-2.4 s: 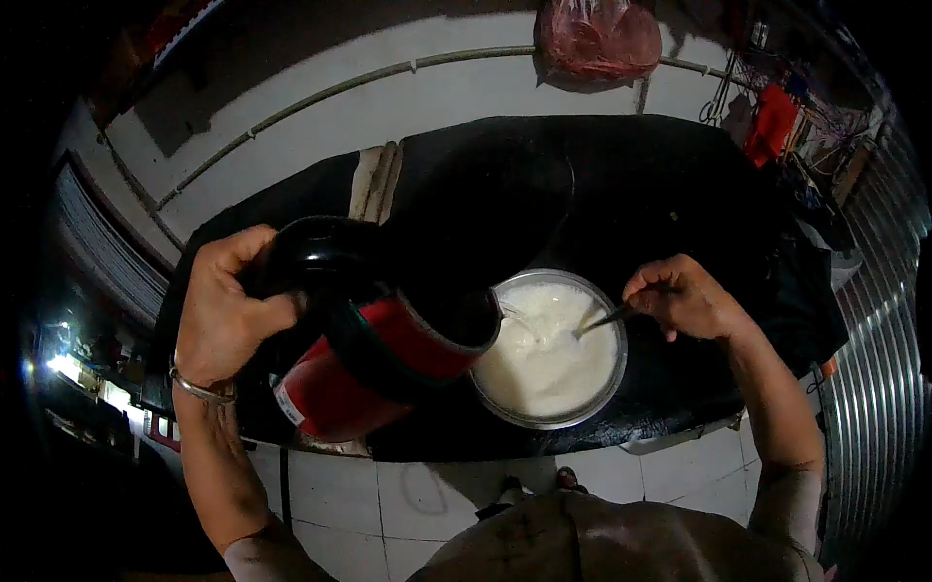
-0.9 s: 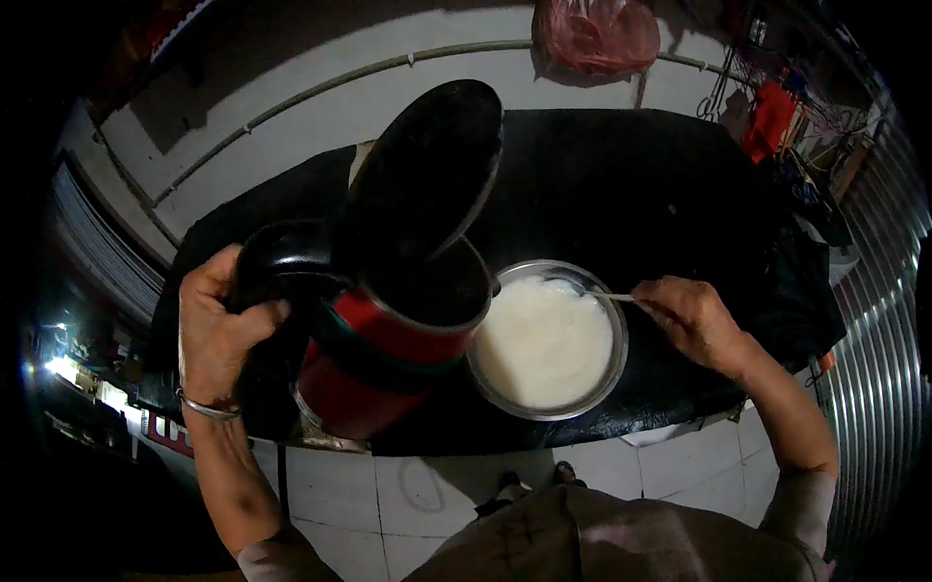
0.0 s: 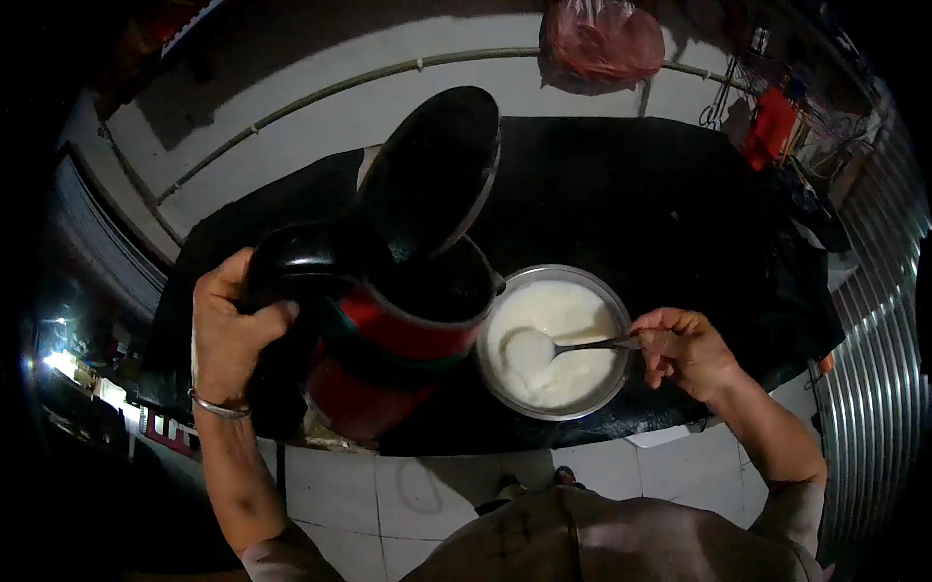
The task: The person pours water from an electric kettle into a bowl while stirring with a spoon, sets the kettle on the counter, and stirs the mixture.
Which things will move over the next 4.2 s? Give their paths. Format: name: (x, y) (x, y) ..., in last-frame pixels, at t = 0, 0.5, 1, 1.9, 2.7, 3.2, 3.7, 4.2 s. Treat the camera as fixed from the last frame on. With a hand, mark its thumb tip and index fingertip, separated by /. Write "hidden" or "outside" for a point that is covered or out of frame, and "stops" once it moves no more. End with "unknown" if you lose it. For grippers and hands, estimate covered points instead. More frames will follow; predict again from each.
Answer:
metal spoon: (587, 345) (602, 300) (590, 312) (601, 322) (625, 319) (608, 371) (592, 298) (624, 320)
right hand: (641, 334)/(633, 337) (657, 329)/(649, 312) (623, 330)/(617, 316) (676, 323)/(666, 322) (670, 334)/(663, 319) (643, 357)/(636, 360) (655, 313)/(646, 307) (663, 332)/(658, 323)

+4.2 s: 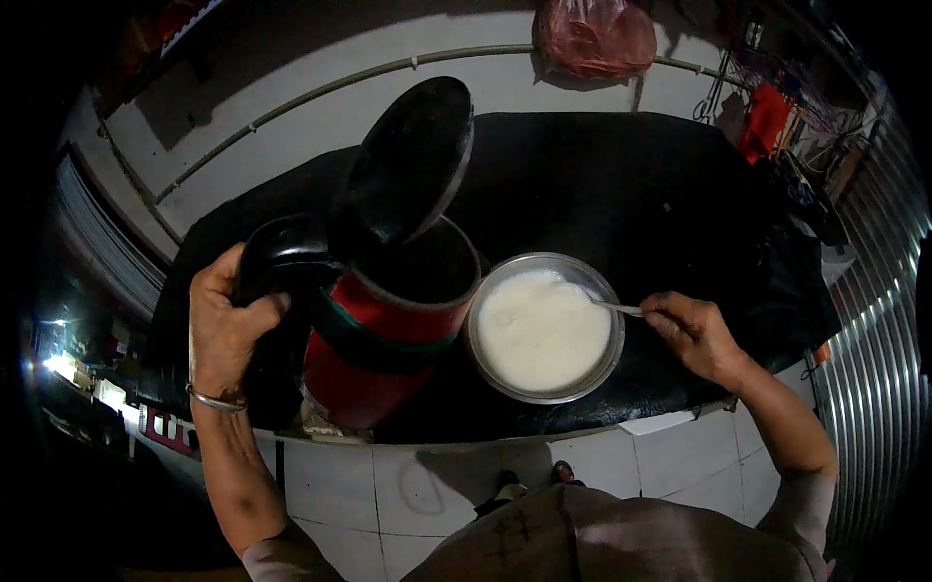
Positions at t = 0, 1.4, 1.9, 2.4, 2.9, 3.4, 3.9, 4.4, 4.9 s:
red electric kettle: (384, 327) (382, 323) (377, 322) (377, 321) (379, 320) (380, 321) (381, 325) (400, 331) (419, 335)
metal spoon: (613, 307) (594, 304) (582, 351) (603, 292) (613, 305) (592, 357) (603, 293) (621, 299) (636, 304)
left hand: (278, 301)/(283, 252) (277, 299)/(280, 252) (273, 301)/(276, 255) (273, 299)/(275, 251) (273, 301)/(276, 252) (274, 301)/(278, 250) (276, 299)/(280, 250) (300, 306)/(304, 261) (326, 302)/(330, 264)
right hand: (652, 319)/(647, 310) (624, 316)/(617, 305) (629, 338)/(621, 339) (670, 299)/(660, 295) (651, 317)/(644, 302) (638, 345)/(630, 347) (681, 298)/(669, 296) (677, 318)/(672, 307) (684, 325)/(678, 312)

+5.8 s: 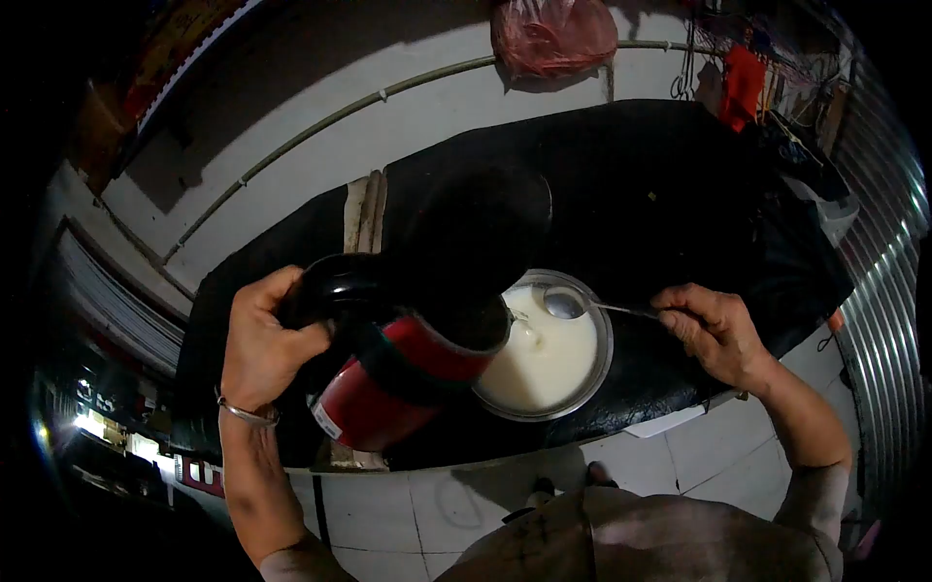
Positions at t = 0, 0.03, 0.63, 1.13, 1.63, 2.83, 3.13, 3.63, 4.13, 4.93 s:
red electric kettle: (403, 361) (405, 360) (394, 357) (386, 357) (376, 360) (328, 291) (357, 247) (383, 209) (408, 196) (411, 208)
metal spoon: (609, 307) (608, 307) (604, 304) (598, 310) (593, 367) (593, 354) (555, 345) (564, 300) (587, 356) (563, 297)
left hand: (324, 326)/(325, 304) (325, 326)/(325, 304) (322, 326)/(321, 305) (307, 326)/(304, 306) (290, 334)/(288, 312) (255, 318)/(247, 303) (286, 271)/(278, 259) (323, 214)/(319, 210) (347, 201)/(345, 201) (337, 253)/(313, 248)
right hand: (666, 321)/(660, 306) (665, 321)/(660, 307) (659, 317)/(654, 303) (640, 320)/(633, 308) (629, 351)/(623, 357) (629, 341)/(623, 344) (618, 328)/(611, 331) (607, 304)/(605, 296) (622, 340)/(616, 343) (617, 306)/(610, 293)

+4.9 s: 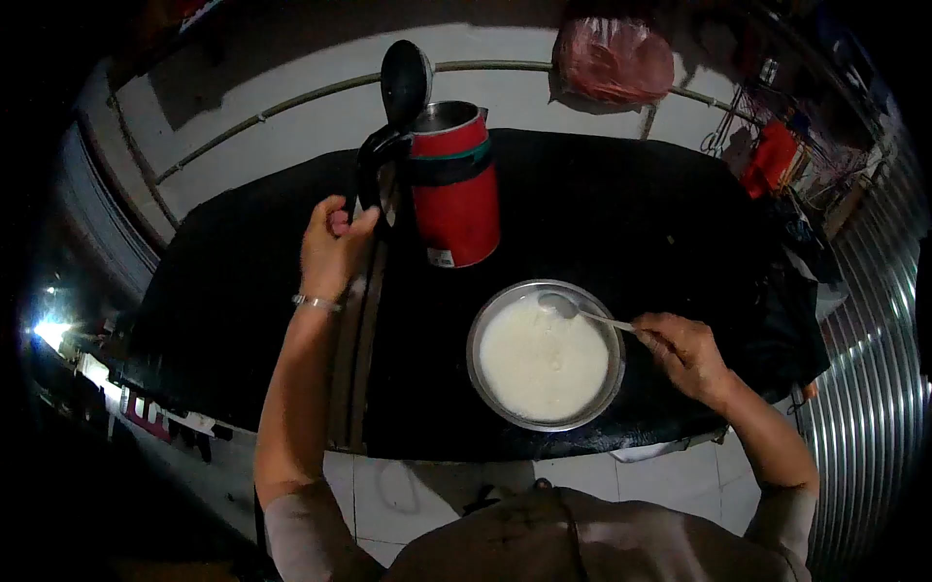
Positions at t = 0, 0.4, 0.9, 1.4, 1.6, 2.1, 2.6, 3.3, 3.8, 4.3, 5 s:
metal spoon: (596, 317) (631, 358) (582, 357) (591, 324) (592, 332) (582, 369) (603, 340) (601, 334) (571, 367) (630, 357) (581, 374)
left hand: (370, 215)/(340, 203) (366, 488)/(364, 474) (430, 499)/(429, 497) (429, 544)/(423, 540) (430, 537)/(424, 536) (430, 536)/(425, 541) (430, 532)/(426, 533) stops
right hand: (643, 337)/(641, 323) (668, 363)/(664, 355) (643, 347)/(634, 349) (641, 345)/(635, 330) (626, 346)/(622, 334) (613, 360)/(605, 360) (671, 346)/(661, 342) (637, 352)/(631, 336) (608, 369)/(598, 363) (669, 351)/(664, 352) (620, 366)/(613, 370)

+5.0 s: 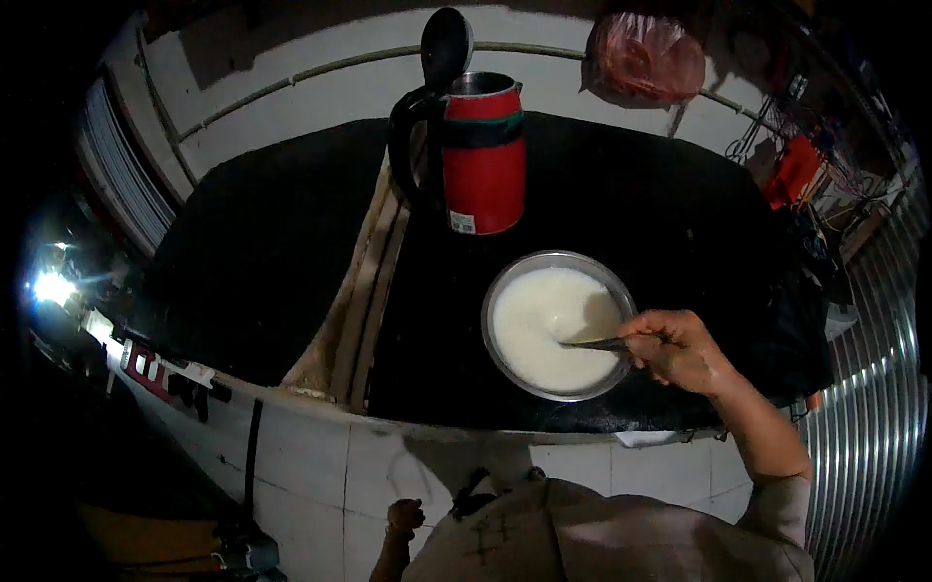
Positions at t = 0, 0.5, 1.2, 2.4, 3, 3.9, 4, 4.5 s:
metal spoon: (594, 343) (634, 309) (614, 353) (643, 328) (582, 345) (620, 351) (637, 334) (624, 357)
right hand: (634, 339)/(626, 343) (670, 304)/(664, 308) (653, 342)/(649, 347) (680, 319)/(675, 325) (635, 345)/(626, 339) (671, 348)/(662, 342) (677, 335)/(669, 332) (662, 347)/(653, 348)

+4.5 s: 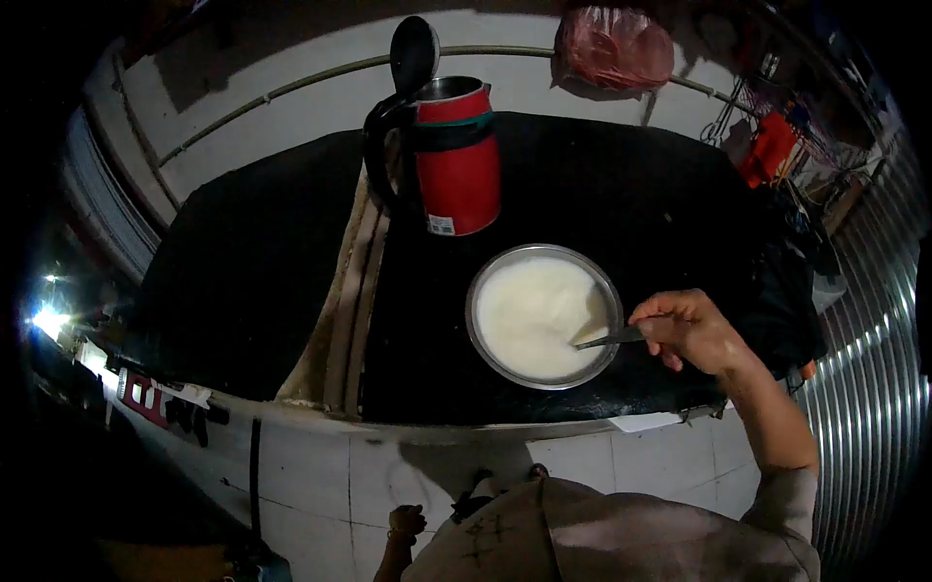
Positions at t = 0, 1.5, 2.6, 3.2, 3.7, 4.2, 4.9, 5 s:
metal spoon: (607, 339) (616, 338) (622, 319) (589, 294) (615, 243) (607, 306) (613, 285) (619, 271)
left hand: (424, 517)/(420, 514) (442, 453)/(439, 435) (469, 294)/(467, 286) (469, 294)/(470, 287) (464, 293)/(468, 288) (461, 298)/(467, 291) (426, 319)/(434, 310) (418, 332)/(425, 319)
right hand: (644, 325)/(636, 328) (647, 333)/(639, 335) (651, 318)/(645, 319) (656, 289)/(645, 294) (685, 273)/(674, 260) (646, 313)/(638, 310) (684, 295)/(671, 291) (697, 292)/(683, 283)

